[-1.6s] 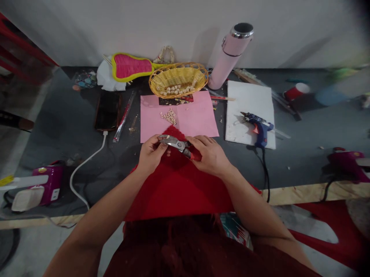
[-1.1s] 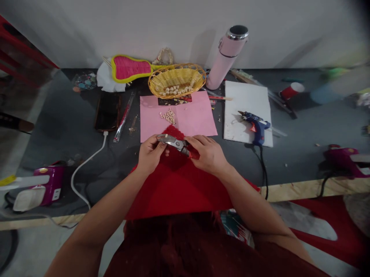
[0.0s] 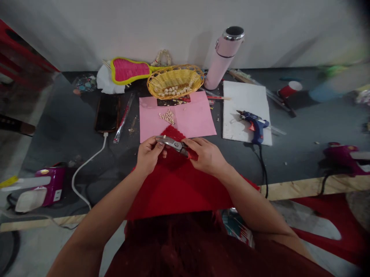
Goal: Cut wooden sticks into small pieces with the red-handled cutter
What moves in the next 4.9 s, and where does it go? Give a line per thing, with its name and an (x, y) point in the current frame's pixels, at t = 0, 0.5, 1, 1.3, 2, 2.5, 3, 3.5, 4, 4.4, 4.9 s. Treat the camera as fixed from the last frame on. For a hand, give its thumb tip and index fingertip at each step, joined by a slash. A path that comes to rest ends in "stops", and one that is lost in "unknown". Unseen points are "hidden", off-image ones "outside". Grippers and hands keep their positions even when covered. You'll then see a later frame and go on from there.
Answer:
short wooden stick: (157, 140) (158, 141) (156, 141) (156, 139) (157, 140) (155, 141) (153, 132) (181, 154) (183, 155) stops
left hand: (165, 141)/(166, 143) (166, 144)/(167, 144) (164, 142)/(165, 144) (165, 142)/(164, 142) (163, 142)/(165, 144) (164, 143)/(164, 144) (155, 136)/(156, 139) (178, 158)/(182, 158) (183, 157)/(179, 160) (183, 163)/(179, 169) (179, 163)/(177, 171)
right hand: (189, 153)/(182, 141) (191, 156)/(181, 138) (190, 156)/(181, 142) (189, 154)/(182, 137) (189, 156)/(181, 139) (188, 156)/(180, 137) (186, 154)/(187, 135) (183, 157)/(187, 163) (185, 157)/(187, 164) (184, 165)/(187, 172) (182, 167)/(184, 175)

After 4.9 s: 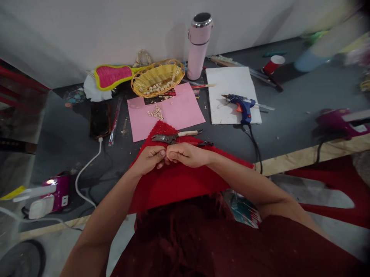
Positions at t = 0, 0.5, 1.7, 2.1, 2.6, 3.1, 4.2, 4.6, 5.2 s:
left hand: (168, 153)/(169, 162) (168, 148)/(171, 150) (169, 147)/(171, 150) (169, 148)/(171, 150) (169, 148)/(170, 151) (175, 153)/(177, 147) (186, 151)/(189, 147) (170, 160)/(176, 155) (153, 146)/(156, 130)
right hand: (169, 155)/(175, 163) (174, 143)/(172, 142) (166, 112)/(159, 112) (170, 117)/(163, 119) (178, 133)/(171, 131) (233, 132)/(224, 122) (247, 124)/(245, 118) (246, 127)/(246, 116) (181, 131)/(176, 111)

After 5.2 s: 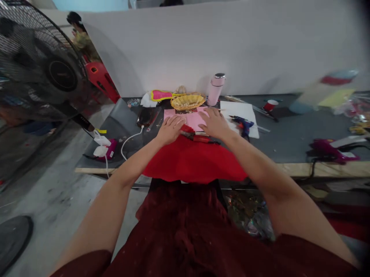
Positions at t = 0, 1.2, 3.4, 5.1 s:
left hand: (181, 131)/(185, 122) (180, 117)/(180, 113) (181, 112)/(185, 107) (181, 113)/(185, 109)
right hand: (200, 125)/(200, 113) (193, 110)/(189, 109) unknown

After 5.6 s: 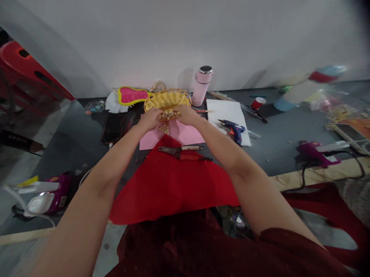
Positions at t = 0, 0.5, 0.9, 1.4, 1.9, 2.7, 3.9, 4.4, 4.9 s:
red-handled cutter: (180, 152) (180, 152) (180, 152) (180, 152) (179, 153) (176, 150) (221, 146) (241, 114) (226, 112)
left hand: (159, 118)/(163, 115) (162, 114)/(165, 111) (170, 141)/(174, 138) (153, 151)/(157, 146) (152, 166)/(154, 160) (143, 175)/(145, 175) (165, 169)/(168, 163) (163, 169)/(167, 162) (162, 167)/(165, 162)

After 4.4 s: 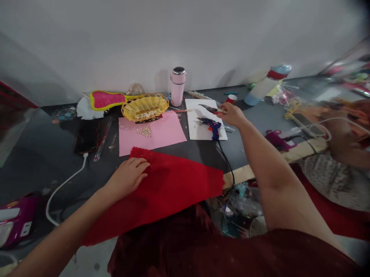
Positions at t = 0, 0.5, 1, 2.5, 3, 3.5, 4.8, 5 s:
red-handled cutter: (216, 111) (203, 111) stops
pink paper sheet: (152, 132) (152, 132) (152, 132) (152, 134) (152, 143) stops
left hand: (146, 173)/(150, 165) (144, 171)/(148, 165) (140, 174)/(141, 171) (125, 158)/(127, 158) (130, 157)/(133, 155) (131, 123)/(133, 122) (147, 129)/(149, 128) (145, 128)/(148, 130)
right hand: (218, 115)/(220, 108) (208, 111)/(208, 104) (178, 172)/(172, 165) (178, 150)/(171, 147) (175, 151)/(170, 152) (162, 139)/(157, 138) (163, 132)/(161, 134) (164, 133)/(161, 134)

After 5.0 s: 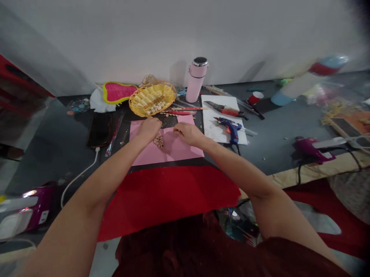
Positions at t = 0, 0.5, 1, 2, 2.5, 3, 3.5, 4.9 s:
left hand: (157, 125)/(159, 127) (155, 129)/(159, 129) (147, 140)/(152, 138) (151, 145)/(152, 142) (151, 144)/(152, 143) (156, 146)/(162, 143) (156, 126)/(157, 121) (142, 118)/(139, 116)
right hand: (177, 131)/(174, 133) (176, 134)/(172, 136) (161, 137)/(159, 138) (169, 146)/(162, 143) (166, 147)/(161, 144) (167, 147)/(162, 144) (164, 146)/(161, 144) (167, 116)/(164, 116)

